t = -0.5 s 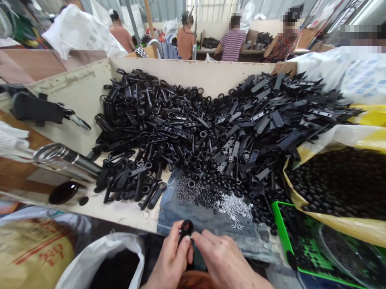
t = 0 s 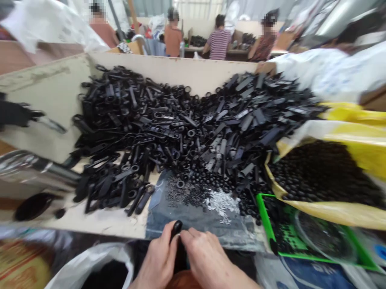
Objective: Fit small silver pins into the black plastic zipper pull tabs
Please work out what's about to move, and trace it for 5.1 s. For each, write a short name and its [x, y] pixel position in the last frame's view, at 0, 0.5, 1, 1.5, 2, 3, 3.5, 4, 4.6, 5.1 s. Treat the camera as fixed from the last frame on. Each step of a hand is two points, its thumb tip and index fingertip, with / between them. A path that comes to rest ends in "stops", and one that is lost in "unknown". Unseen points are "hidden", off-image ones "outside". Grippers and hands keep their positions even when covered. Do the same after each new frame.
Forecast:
black plastic pull tab with ring end: [176, 231] [177, 219] [178, 204] [175, 212] [172, 218] [179, 224] [168, 228] [170, 229] [164, 226] [124, 211]
flat black plastic cover strip: hidden [232, 184] [218, 172] [184, 211] [179, 217] [181, 226] [170, 230] [170, 227] [170, 225] hidden
right hand: [192, 244]/[182, 245] [226, 189]/[225, 187] [223, 178]/[224, 188] [189, 222]/[185, 216] [190, 230]/[183, 221] [182, 224]/[186, 224] [169, 226]/[179, 230] [171, 224]/[182, 232] [169, 220]/[171, 220] [155, 183]/[155, 176]

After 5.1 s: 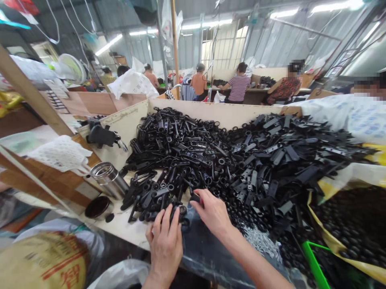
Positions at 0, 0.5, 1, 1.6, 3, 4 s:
black plastic pull tab with ring end: hidden hidden [205, 199] [202, 197] [208, 237] [217, 251]
thin metal pick tool: hidden [212, 184] [214, 186] [210, 199] hidden hidden
left hand: [174, 226]/[180, 212] [181, 221]/[186, 205] [198, 198]/[208, 194] [199, 201]/[202, 193] [213, 220]/[218, 221] [225, 259]/[227, 247]
right hand: [192, 203]/[192, 196] [206, 190]/[207, 199] [210, 195]/[208, 201] [210, 204]/[209, 204] [217, 213]/[213, 217] [225, 254]/[218, 240]

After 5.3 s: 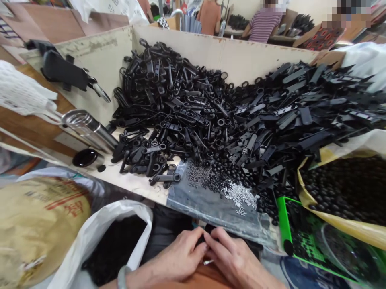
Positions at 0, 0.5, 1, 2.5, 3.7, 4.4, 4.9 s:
black plastic pull tab with ring end: [203, 236] [202, 254] [202, 256] [201, 208] [209, 188] [211, 192] [213, 194]
thin metal pick tool: [208, 262] [210, 281] [209, 286] hidden hidden hidden hidden
left hand: [205, 245]/[206, 248] [206, 260]/[206, 266] [208, 261]/[207, 266] [206, 213]/[208, 204] [218, 189]/[218, 188] [218, 194]/[219, 187] [223, 194]/[223, 189]
right hand: [211, 249]/[203, 238] [217, 265]/[207, 249] [215, 268]/[206, 252] [215, 208]/[206, 202] [222, 186]/[219, 193] [226, 191]/[222, 197] [227, 195]/[222, 198]

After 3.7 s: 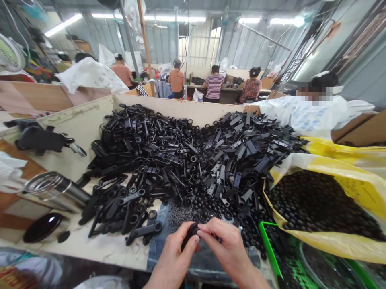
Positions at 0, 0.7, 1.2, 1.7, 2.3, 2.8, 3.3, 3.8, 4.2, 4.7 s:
black plastic pull tab with ring end: [190, 234] [193, 239] [194, 241] [198, 246] [182, 246] [181, 254] [182, 267] [171, 231] [169, 232] [168, 239]
left hand: [198, 234]/[200, 231] [199, 239]/[201, 230] [202, 238]/[205, 232] [202, 243]/[208, 239] [190, 253]/[187, 239] [189, 254]/[180, 244] [191, 261]/[192, 258] [169, 233]/[172, 231] [171, 235]/[170, 240] [181, 232]/[177, 243]
right hand: [200, 229]/[200, 237] [204, 235]/[203, 242] [207, 238]/[204, 244] [206, 242]/[206, 221] [188, 235]/[184, 233] [185, 249]/[181, 238] [189, 257]/[181, 249] [198, 229]/[195, 236] [196, 232]/[194, 237] [193, 231]/[191, 237]

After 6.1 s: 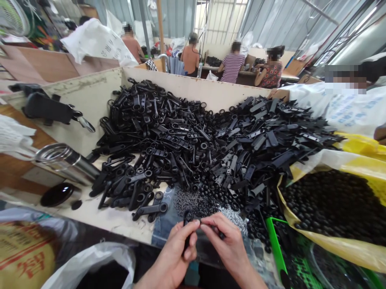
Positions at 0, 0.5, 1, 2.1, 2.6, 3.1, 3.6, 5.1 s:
black plastic pull tab with ring end: [188, 227] [197, 231] [197, 234] [189, 225] [189, 227] [189, 228] [182, 226] [188, 216]
left hand: [200, 220]/[189, 229] [207, 228]/[204, 230] [207, 241]/[207, 233] [194, 225]/[195, 230] [195, 226]/[196, 232] [197, 225]/[195, 227] [194, 225]/[185, 219] [192, 219]/[193, 211]
right hand: [205, 224]/[201, 226] [212, 226]/[209, 228] [209, 229]/[206, 228] [212, 233]/[199, 223] [206, 233]/[199, 234] [202, 231]/[198, 234] [213, 243]/[212, 243] [201, 236]/[194, 227]

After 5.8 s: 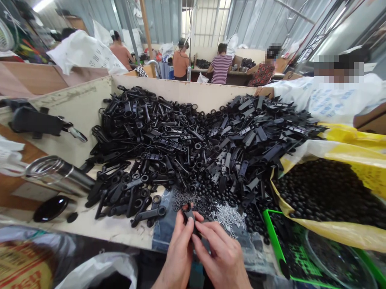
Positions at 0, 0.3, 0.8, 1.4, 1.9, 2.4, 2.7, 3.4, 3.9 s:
black plastic pull tab with ring end: [188, 217] [189, 215] [190, 215] [192, 233] [186, 227] [185, 229] [148, 218] hidden hidden
flat black plastic cover strip: [191, 219] [191, 220] [191, 220] [190, 238] [182, 232] [183, 235] [146, 223] hidden hidden
thin metal pick tool: hidden hidden hidden [208, 225] hidden hidden hidden [186, 180] hidden
left hand: [191, 217]/[191, 208] [197, 216]/[196, 211] [195, 217]/[198, 212] [195, 244]/[198, 226] [191, 234]/[195, 222] [192, 242]/[194, 227] [151, 227]/[151, 209] [144, 210]/[148, 200] [178, 210]/[184, 200]
right hand: [200, 235]/[193, 224] [199, 234]/[191, 226] [199, 239]/[191, 228] [191, 234]/[191, 231] [189, 232]/[188, 232] [186, 227]/[187, 227] [174, 224]/[172, 216] [184, 186]/[186, 188] [205, 213]/[206, 214]

